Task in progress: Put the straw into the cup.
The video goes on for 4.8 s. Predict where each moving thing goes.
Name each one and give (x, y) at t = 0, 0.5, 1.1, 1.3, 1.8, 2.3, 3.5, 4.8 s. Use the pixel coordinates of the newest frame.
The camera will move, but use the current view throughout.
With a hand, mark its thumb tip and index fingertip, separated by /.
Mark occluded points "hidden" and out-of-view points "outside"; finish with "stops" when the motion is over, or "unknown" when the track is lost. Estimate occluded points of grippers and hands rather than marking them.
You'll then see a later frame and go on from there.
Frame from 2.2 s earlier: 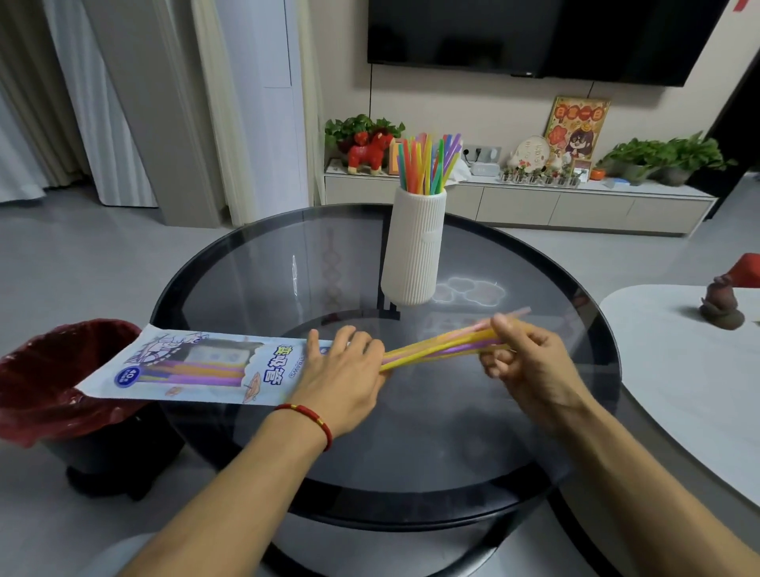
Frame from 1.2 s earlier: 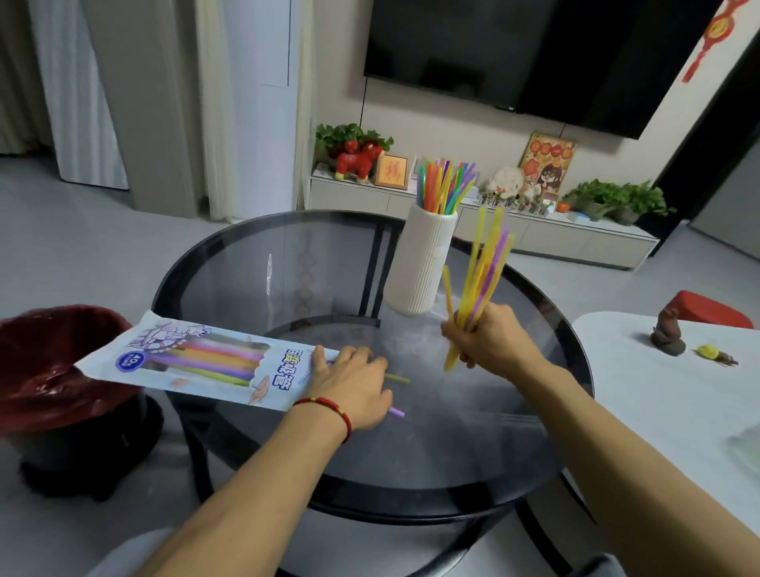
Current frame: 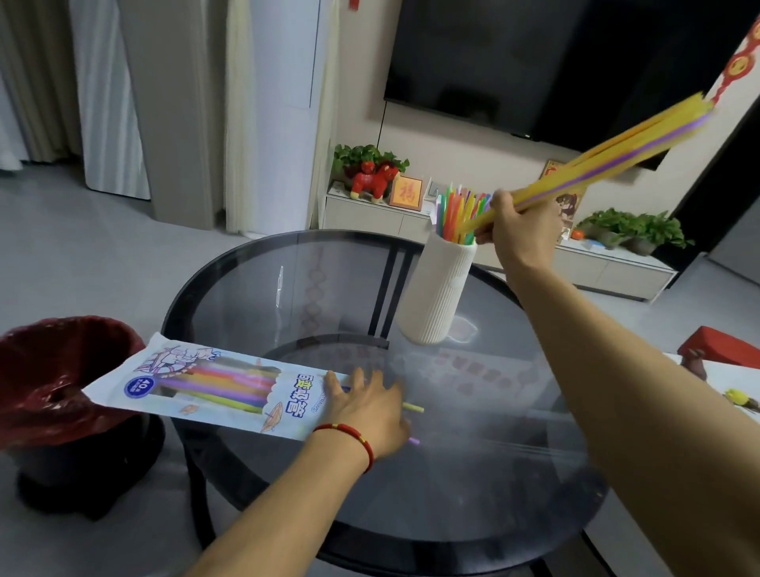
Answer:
light blue straw package: (237, 390) (238, 390) (238, 388) (239, 388) (236, 387) (234, 386) (296, 397) (276, 416)
bunch of mostly yellow straws: (588, 165) (523, 139) (486, 167) (484, 176) (460, 206) (459, 230) hidden hidden
left hand: (404, 416)/(395, 390) (408, 418)/(396, 390) (407, 413)/(392, 390) (406, 412)/(393, 391) (405, 412)/(392, 392) (409, 412)/(397, 393) (373, 448)/(409, 346) (427, 426)/(413, 387)
right hand: (502, 198)/(484, 223) (474, 204)/(473, 214) (467, 165)/(479, 188) (461, 168)/(474, 195) (478, 143)/(496, 69) (460, 187)/(454, 177) (414, 417)/(404, 403) (445, 418)/(436, 410)

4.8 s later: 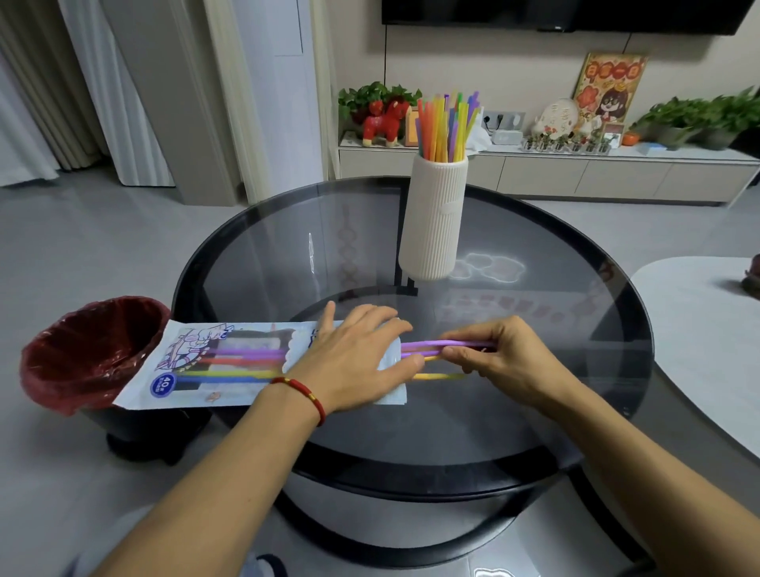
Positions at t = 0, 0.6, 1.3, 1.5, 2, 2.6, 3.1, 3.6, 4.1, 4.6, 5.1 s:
light blue straw package: (271, 363) (240, 364) (230, 369) (230, 368) (229, 365) (235, 358) stops
bunch of purple and yellow straws: (410, 349) (431, 322) (572, 196) (496, 212) (500, 263) (571, 38) (481, 50) (449, 103) (444, 100) (446, 135) (442, 144)
left hand: (421, 359)/(411, 323) (388, 341)/(380, 344) (395, 365)/(387, 348) (395, 365)/(387, 346) (395, 363)/(389, 343) (405, 348)/(398, 321) (402, 347)/(397, 316) (400, 349)/(395, 319) (399, 346)/(396, 314) stops
right hand: (445, 350)/(435, 343) (518, 302)/(495, 310) (511, 222)/(506, 242) (459, 244)/(465, 256) (443, 298)/(448, 309) (477, 83)/(473, 105) (429, 121)/(449, 126) (438, 62)/outside (464, 72)/outside (427, 107)/(427, 55) (425, 100)/(434, 32)

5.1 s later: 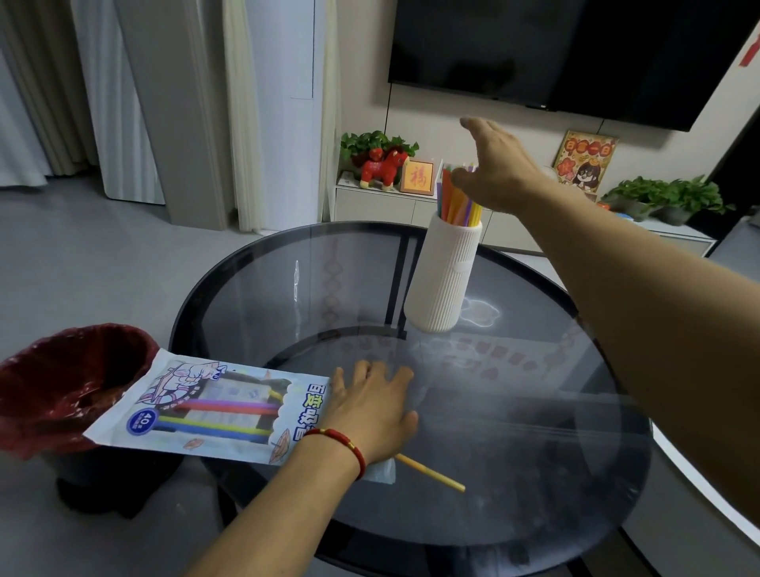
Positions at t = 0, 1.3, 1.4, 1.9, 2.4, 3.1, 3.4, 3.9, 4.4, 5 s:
light blue straw package: (246, 412) (314, 375) (317, 361) (315, 344) (272, 419) (280, 426) (274, 421) (271, 417) (268, 414) (267, 412)
bunch of multicolored straws: (232, 419) (298, 377) (304, 370) (349, 398) (436, 401) (555, 371) (574, 361) (595, 146) (496, 142) (475, 151)
left hand: (411, 408)/(406, 370) (365, 434)/(429, 350) (367, 417)/(437, 341) (365, 378)/(441, 330) (332, 459)/(368, 358) (504, 391)/(477, 395) (484, 412)/(460, 377) (431, 384)/(415, 346) (426, 383)/(411, 346) (422, 384)/(407, 347)
right hand: (454, 171)/(465, 114) (434, 419)/(429, 409) (437, 409)/(436, 403) (424, 409)/(411, 423) (556, 404)/(545, 395) (666, 369)/(602, 376) (537, 355)/(522, 367) (537, 155)/(526, 167) (471, 183)/(474, 197) (467, 139)/(543, 52)

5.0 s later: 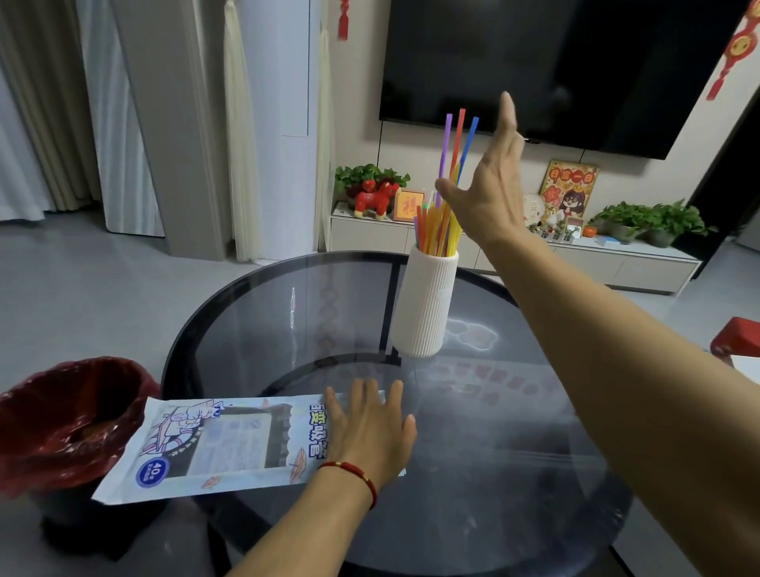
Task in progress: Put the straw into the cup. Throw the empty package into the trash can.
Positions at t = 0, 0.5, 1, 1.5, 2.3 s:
light blue straw package: (255, 443) (255, 439) (260, 437) (260, 438) (65, 422)
bunch of multicolored straws: (449, 190) (437, 230) (429, 239) hidden hidden
left hand: (408, 411)/(394, 374) (406, 413)/(392, 375) (407, 432)/(387, 374) (292, 444)/(267, 389) outside/(3, 437)
right hand: (442, 179)/(504, 105) (437, 179)/(437, 103) (437, 204)/(432, 174) (320, 426)/(349, 406) (90, 389)/(98, 408)

